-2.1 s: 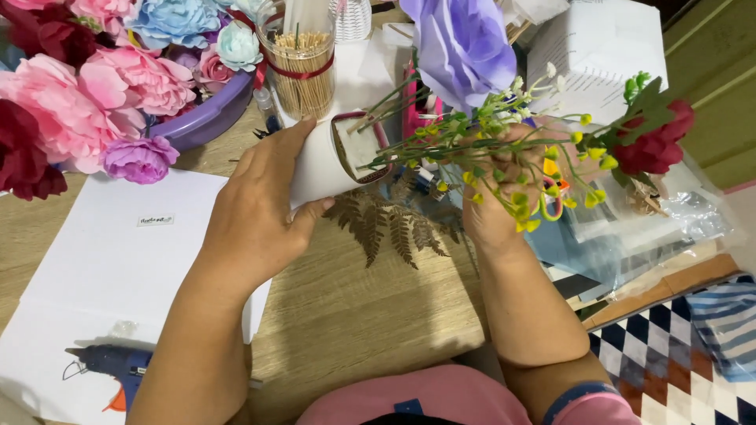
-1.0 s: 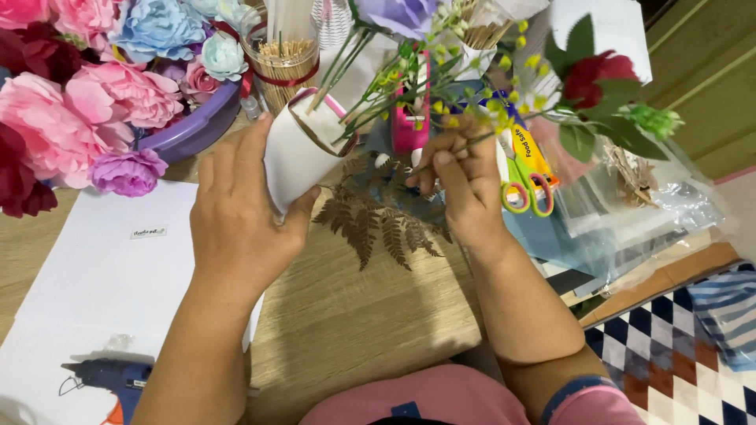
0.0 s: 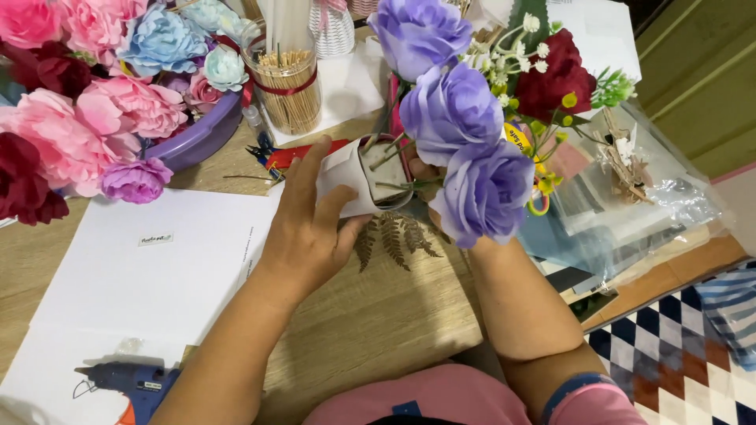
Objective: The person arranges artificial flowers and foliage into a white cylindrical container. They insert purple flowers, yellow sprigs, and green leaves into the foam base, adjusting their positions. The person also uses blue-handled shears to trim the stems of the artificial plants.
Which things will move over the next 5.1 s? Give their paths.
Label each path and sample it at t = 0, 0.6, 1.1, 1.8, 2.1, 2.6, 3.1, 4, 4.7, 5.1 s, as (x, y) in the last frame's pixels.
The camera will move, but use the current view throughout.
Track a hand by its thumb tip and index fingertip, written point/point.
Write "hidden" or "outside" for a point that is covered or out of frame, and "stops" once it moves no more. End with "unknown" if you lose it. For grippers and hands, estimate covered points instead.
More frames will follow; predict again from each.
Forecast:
white cylindrical container with purple flowers: (343, 183) (343, 195) (345, 195) (347, 197) (345, 198) (344, 197) (345, 198) (307, 201) (308, 246) (324, 265)
red artificial rose with leafy stem: (537, 104) (547, 91) (561, 84) (591, 83) (604, 100) (605, 87) (594, 100) (506, 62) (480, 60) (445, 70)
left hand: (371, 207)/(348, 194) (367, 210)/(350, 201) (369, 210)/(351, 199) (377, 213)/(353, 201) (377, 213)/(355, 202) (374, 213)/(355, 199) (373, 214)/(355, 202) (329, 214)/(292, 178) (335, 210)/(292, 174) (351, 225)/(322, 190)
right hand: (419, 153)/(407, 150) (436, 165)/(429, 163) (454, 183)/(448, 182) (459, 194)/(453, 193) (459, 195)/(455, 195) (461, 200)/(456, 200) (437, 155)/(433, 156) (432, 131)/(436, 116) (422, 143)/(421, 111) (417, 156)/(408, 124)

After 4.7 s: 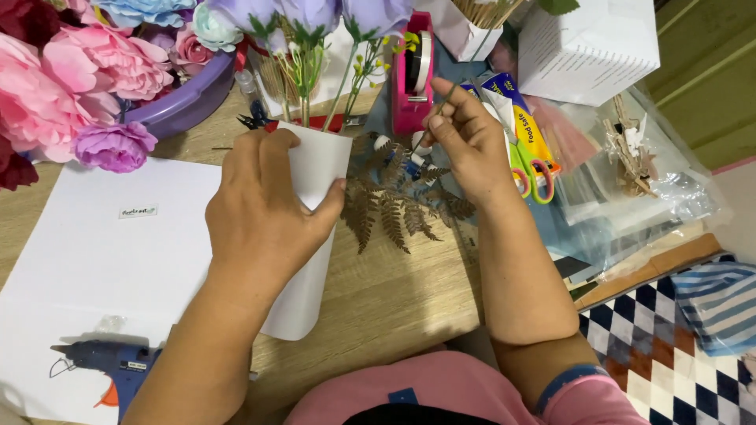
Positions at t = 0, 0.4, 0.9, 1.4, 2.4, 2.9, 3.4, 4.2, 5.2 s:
white cylindrical container with purple flowers: (310, 224) (324, 246) (316, 250) stops
red artificial rose with leafy stem: (502, 29) (465, 37) (443, 111) (442, 126) (438, 131) (443, 121) (498, 100) (500, 108) (529, 105)
left hand: (338, 187)/(293, 146) (352, 203)/(324, 165) (376, 193)/(364, 160) (333, 170)/(346, 169) (340, 166)/(342, 173) (330, 174)/(306, 192) (343, 191)/(357, 186) (344, 187)/(348, 189) (297, 160)/(302, 153)
right hand: (432, 119)/(433, 84) (429, 132)/(420, 97) (395, 153)/(377, 151) (409, 172)/(388, 172) (409, 173)/(398, 176) (407, 174)/(393, 176) (421, 142)/(411, 144) (423, 148)/(411, 147) (438, 139)/(429, 137)

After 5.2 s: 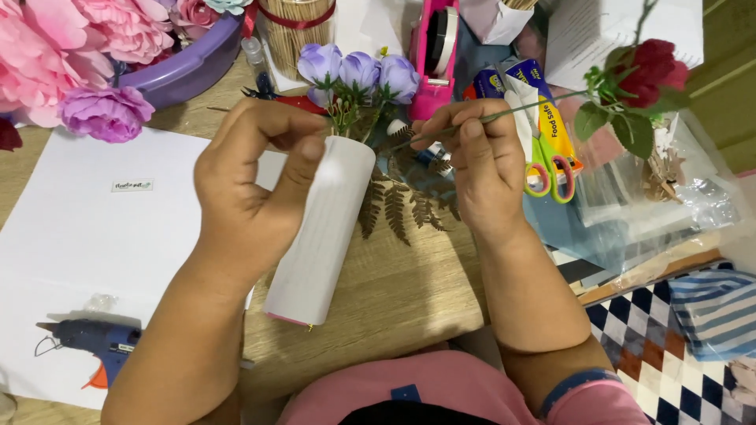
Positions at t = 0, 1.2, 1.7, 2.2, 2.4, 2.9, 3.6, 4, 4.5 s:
red artificial rose with leafy stem: (579, 93) outside outside outside (109, 4) (101, 4) (50, 19) (38, 23) (78, 19)
blue-handled shears: (262, 92) (262, 92) (259, 109) (351, 110) (353, 123) (350, 143) (332, 168) stops
left hand: (315, 140)/(319, 132) (100, 77)/(76, 82) (120, 75)/(78, 33) (202, 97)/(163, 63) (248, 107)/(224, 78) (257, 101)/(242, 77) (244, 94)/(229, 73) (238, 89)/(220, 70) (258, 97)/(243, 79)
right hand: (468, 125)/(458, 123) (304, 139)/(302, 148) (286, 131)/(278, 130) (396, 144)/(378, 150) (403, 165)/(352, 137) (394, 208)/(391, 190) (360, 194)/(337, 203) (347, 203)/(329, 209) (351, 199)/(326, 184)

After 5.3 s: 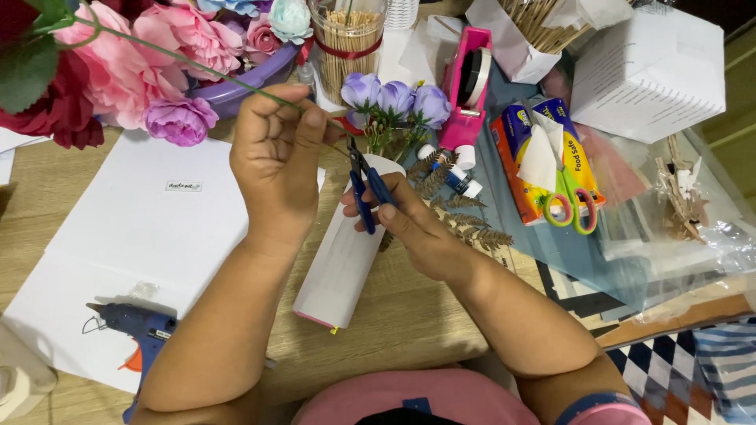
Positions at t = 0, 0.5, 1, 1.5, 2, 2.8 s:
red artificial rose with leafy stem: (159, 50) (173, 45) (213, 34) (243, 38) (254, 42) (269, 51)
left hand: (314, 112)/(303, 98) (319, 111)/(309, 99) (332, 119)/(325, 99) (332, 118)/(320, 77) stops
right hand: (383, 210)/(364, 200) (386, 207)/(367, 197) (381, 205)/(355, 178) (383, 198)/(356, 190) (382, 192)/(356, 198) (380, 193)/(356, 205)

